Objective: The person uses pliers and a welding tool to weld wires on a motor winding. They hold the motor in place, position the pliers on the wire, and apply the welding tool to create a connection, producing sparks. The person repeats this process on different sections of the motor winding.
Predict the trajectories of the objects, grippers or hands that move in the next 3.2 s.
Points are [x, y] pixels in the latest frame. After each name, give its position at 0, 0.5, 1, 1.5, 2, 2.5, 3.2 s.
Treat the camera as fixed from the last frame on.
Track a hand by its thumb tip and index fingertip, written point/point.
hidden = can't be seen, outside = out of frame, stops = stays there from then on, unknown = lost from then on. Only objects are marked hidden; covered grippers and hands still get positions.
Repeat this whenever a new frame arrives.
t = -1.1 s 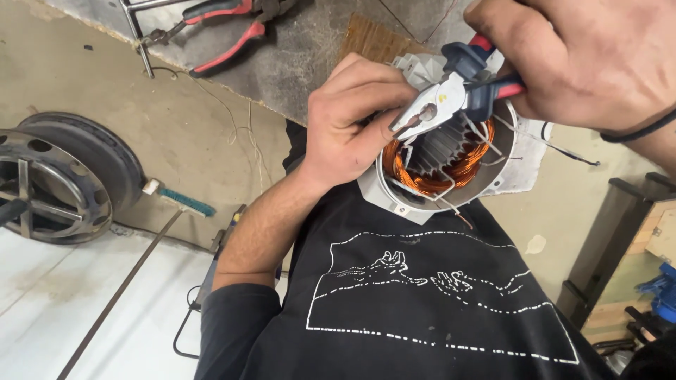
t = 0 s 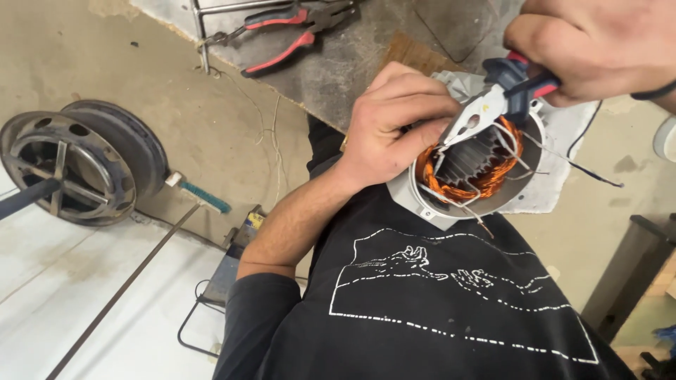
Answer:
combination pliers with blue and red handles: [499, 97] [491, 100] [588, 164] [644, 202] [492, 272] [394, 267] [414, 247]
small welding tool with white lead: hidden hidden hidden hidden hidden [390, 147] [424, 167]
left hand: [448, 129]/[452, 108] [449, 127]/[453, 111] [455, 127]/[458, 114] [410, 121]/[417, 82] [389, 272]/[381, 256] [356, 213]/[351, 207] [409, 164]/[405, 159]
right hand: [543, 78]/[516, 36] [541, 92]/[513, 35] unknown

